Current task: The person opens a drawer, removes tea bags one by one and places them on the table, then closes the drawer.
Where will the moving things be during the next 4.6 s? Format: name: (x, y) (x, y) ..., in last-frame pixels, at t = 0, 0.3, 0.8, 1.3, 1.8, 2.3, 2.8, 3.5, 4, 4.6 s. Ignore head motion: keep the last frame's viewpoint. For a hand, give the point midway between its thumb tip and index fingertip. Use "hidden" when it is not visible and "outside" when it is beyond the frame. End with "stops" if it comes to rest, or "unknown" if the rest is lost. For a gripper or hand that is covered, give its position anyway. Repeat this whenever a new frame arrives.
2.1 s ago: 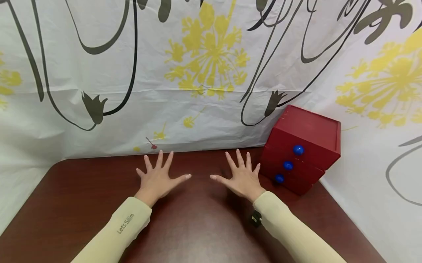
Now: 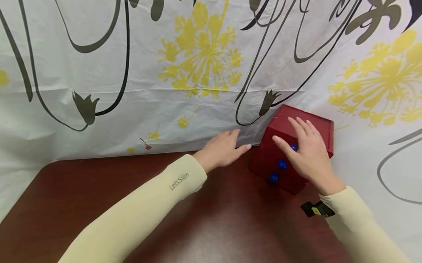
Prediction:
red drawer with blue knob: (293, 148) (293, 148) (293, 148) (293, 148) (293, 148) (293, 148) (293, 148) (293, 147) (291, 149) (286, 155)
left hand: (247, 138) (254, 135) (260, 128) (265, 124) (277, 125) (275, 127) (277, 128) (278, 131) (273, 129) (266, 125)
right hand: (286, 129) (309, 128) (331, 132) (333, 134) (329, 136) (327, 136) (327, 137) (325, 137) (324, 137) (320, 138)

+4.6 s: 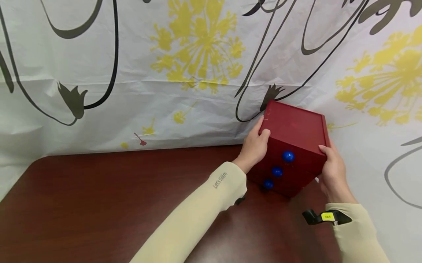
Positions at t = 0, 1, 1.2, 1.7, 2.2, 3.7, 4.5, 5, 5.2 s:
red three-drawer cabinet with blue knobs: (288, 148) (277, 152) (272, 154) (257, 157) (235, 160) (190, 152) (188, 147) stops
red drawer with blue knob: (289, 155) (280, 164) (276, 166) (262, 174) (239, 179) (193, 167) (190, 160) (189, 157) (190, 156)
left hand: (268, 123) (255, 131) (250, 133) (234, 140) (208, 146) (161, 139) (156, 135) stops
right hand: (326, 137) (312, 142) (309, 143) (294, 146) (272, 148) (224, 134) (220, 129) stops

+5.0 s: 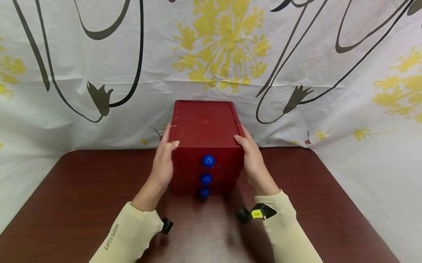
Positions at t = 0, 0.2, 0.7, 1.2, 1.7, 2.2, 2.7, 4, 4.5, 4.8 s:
left hand: (176, 132) (176, 132) (177, 131) (180, 127) (180, 125) (186, 124) (187, 123) (187, 118) stops
right hand: (240, 129) (241, 128) (241, 128) (241, 128) (241, 125) (256, 146) (236, 166) (206, 161) (208, 160) (208, 164)

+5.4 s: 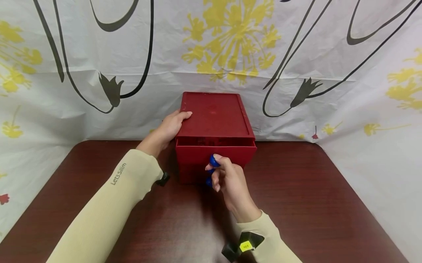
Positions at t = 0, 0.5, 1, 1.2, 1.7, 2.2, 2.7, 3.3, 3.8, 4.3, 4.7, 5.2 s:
red drawer with blue knob: (215, 154) (215, 157) (216, 160) (216, 162) (217, 165) stops
right hand: (216, 163) (216, 169) (216, 175) (217, 178) (218, 185) (218, 191) (243, 206) (241, 164) (231, 153) (231, 159) (231, 161) (228, 163)

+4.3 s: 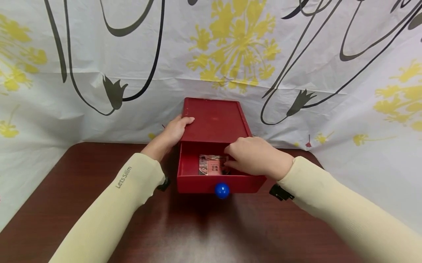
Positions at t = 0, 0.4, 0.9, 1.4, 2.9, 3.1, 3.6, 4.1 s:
pink and black tea bag packet: (214, 167) (213, 166) (211, 166) (208, 169) (224, 144) (237, 146) (263, 156) (289, 171)
right hand: (232, 164) (232, 166) (229, 167) (224, 167) (251, 140) (263, 139) (286, 146) (310, 161)

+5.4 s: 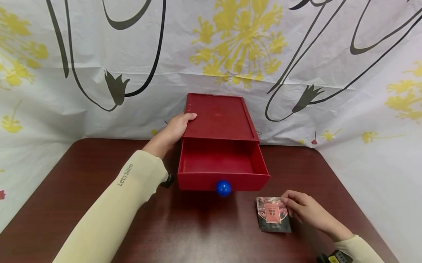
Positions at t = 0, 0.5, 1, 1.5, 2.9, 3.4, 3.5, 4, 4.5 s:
red drawer with blue knob: (222, 168) (222, 168) (222, 168) (222, 168) (222, 168) (221, 167) (221, 166) (221, 163) (220, 156)
right hand: (286, 203) (285, 204) (286, 204) (284, 203) (224, 198) (221, 193) (221, 193) (222, 184) (221, 169)

